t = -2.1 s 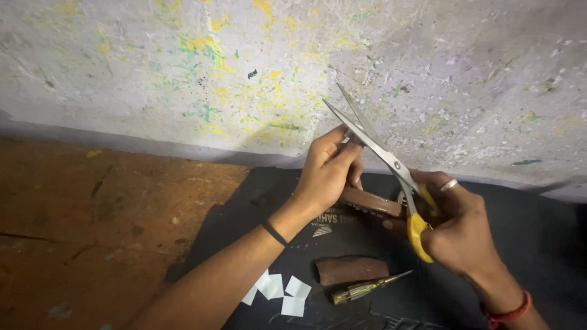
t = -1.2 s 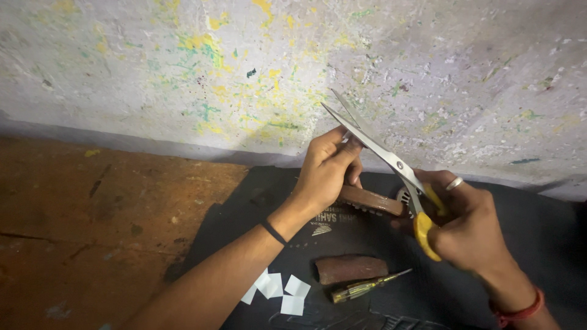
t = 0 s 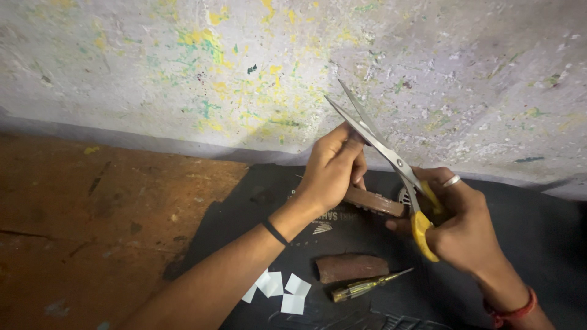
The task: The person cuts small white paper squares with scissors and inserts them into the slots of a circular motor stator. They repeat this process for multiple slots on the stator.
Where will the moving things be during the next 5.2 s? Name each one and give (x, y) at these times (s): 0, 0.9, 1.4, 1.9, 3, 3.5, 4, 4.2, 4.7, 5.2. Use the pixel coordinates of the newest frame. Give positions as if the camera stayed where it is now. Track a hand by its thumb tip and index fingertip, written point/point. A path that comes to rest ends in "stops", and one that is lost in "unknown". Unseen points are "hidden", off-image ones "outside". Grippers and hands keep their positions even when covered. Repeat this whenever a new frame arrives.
yellow-handled scissors: (403, 169) (403, 169) (403, 168) (403, 168) (405, 170) (406, 165) (484, 207) (480, 216) (470, 220) (491, 226)
small white paper square: (362, 127) hidden hidden hidden hidden hidden (358, 128) (356, 127) (356, 129) (349, 121)
left hand: (362, 134)/(369, 147) (362, 137)/(370, 149) (360, 137)/(368, 151) (357, 135)/(366, 152) (361, 141)/(370, 158) (360, 134)/(372, 151) (354, 122)/(373, 136) (351, 122)/(370, 126) (352, 125)/(369, 127) (348, 122)/(365, 130)
right hand: (403, 220)/(403, 180) (406, 220)/(406, 180) (404, 220)/(408, 179) (404, 219)/(408, 178) (405, 220)/(411, 179) (408, 219)/(414, 177) (506, 230)/(490, 199) (503, 245)/(477, 213) (500, 237)/(471, 228) (357, 149)/(353, 102)

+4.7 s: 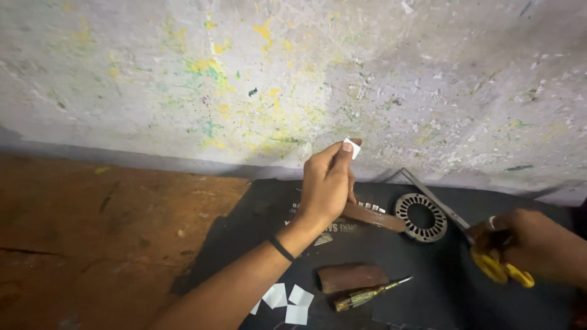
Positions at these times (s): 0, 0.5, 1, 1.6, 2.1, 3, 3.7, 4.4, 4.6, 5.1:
large rusty motor stator: (370, 215) (370, 215) (370, 215) (368, 184) (358, 173) (362, 175) stops
small white paper square: (352, 148) (344, 142) (379, 150) (406, 160) (381, 182) (376, 180) (383, 175) (380, 178) (382, 175) (364, 207)
left hand: (348, 145)/(364, 146) (344, 143)/(360, 150) (332, 146)/(349, 146) (376, 169)/(371, 152) (352, 163)/(367, 156) (371, 181)/(368, 173) (380, 186)/(378, 167) (377, 184)/(374, 169) (375, 175)/(373, 163) (371, 169)/(370, 148)
right hand: (498, 248)/(470, 240) (353, 168)/(347, 125) (377, 162)/(379, 140) (401, 169)/(409, 148) (375, 191)/(383, 171) (379, 193)/(383, 175) (389, 185)/(391, 169) (384, 186)/(387, 177) (390, 184)/(393, 175) (371, 219)/(372, 209)

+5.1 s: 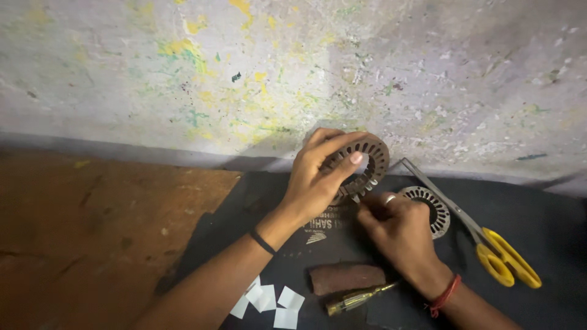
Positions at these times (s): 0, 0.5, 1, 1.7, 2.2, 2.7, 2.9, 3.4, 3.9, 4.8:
left hand: (362, 157)/(361, 135) (365, 162)/(365, 139) (366, 163)/(368, 140) (367, 166)/(369, 142) (344, 155)/(359, 138) (345, 155)/(360, 139) (345, 157)/(360, 142) (343, 153)/(348, 131) (349, 159)/(357, 157) (352, 180)/(355, 176)
right hand: (364, 211)/(365, 200) (356, 212)/(359, 201) (353, 208)/(360, 199) (348, 208)/(353, 198) (352, 214)/(359, 208) (353, 210)/(358, 205) (351, 208)/(358, 204) (350, 209)/(357, 204) (353, 207)/(358, 201) (356, 206)/(360, 199)

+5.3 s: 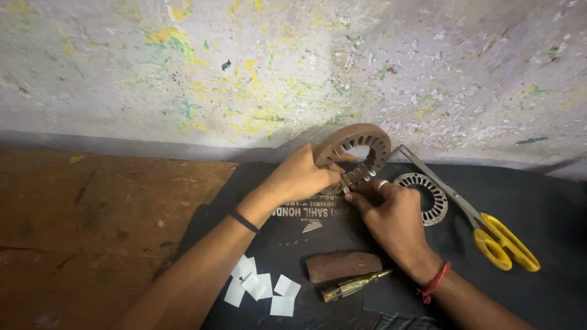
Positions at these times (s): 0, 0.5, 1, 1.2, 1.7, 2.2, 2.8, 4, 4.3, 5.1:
left hand: (334, 178)/(351, 161) (329, 181)/(347, 171) (330, 183)/(346, 168) (329, 182)/(344, 169) (330, 181)/(345, 166) (328, 181)/(343, 168) (328, 181)/(333, 170) (332, 181)/(344, 168) (331, 181)/(338, 174) (330, 181)/(342, 170)

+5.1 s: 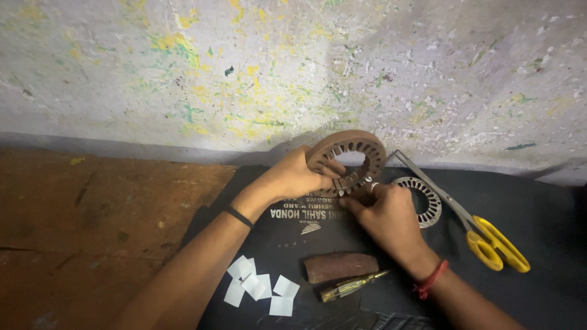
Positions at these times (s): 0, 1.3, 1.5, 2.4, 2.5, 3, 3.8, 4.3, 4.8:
left hand: (327, 183)/(339, 172) (333, 182)/(353, 151) (334, 184)/(353, 151) (315, 121)/(327, 125) (311, 120)/(328, 128) (321, 127)/(334, 134) (341, 151)/(344, 138) (340, 149)/(345, 140) (337, 145)/(340, 146)
right hand: (345, 202)/(355, 199) (358, 190)/(365, 182) (356, 190)/(364, 183) (382, 157)/(376, 154) (380, 162)/(374, 162) (379, 166)/(374, 164) (368, 197)/(378, 175) (368, 202)/(374, 161) (369, 203)/(376, 166)

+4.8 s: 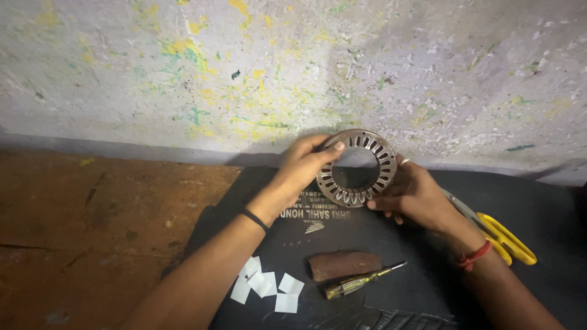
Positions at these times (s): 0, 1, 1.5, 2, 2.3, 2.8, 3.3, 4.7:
small white paper square: (291, 285) (291, 285) (290, 288) (360, 189) (378, 173) (367, 178) hidden (339, 195)
left hand: (341, 148)/(344, 149) (338, 136)/(336, 153) (336, 137)/(336, 150) (335, 137)/(347, 128) (345, 136)/(349, 122) (349, 149)/(349, 129) (352, 155)/(352, 134) (348, 159)/(350, 137)
right hand: (372, 205)/(379, 169) (386, 181)/(387, 145) (300, 324)/(295, 296) (365, 192)/(362, 181) (384, 177)/(382, 168) (373, 181)/(373, 174) (348, 200)/(338, 186) (347, 201)/(338, 190)

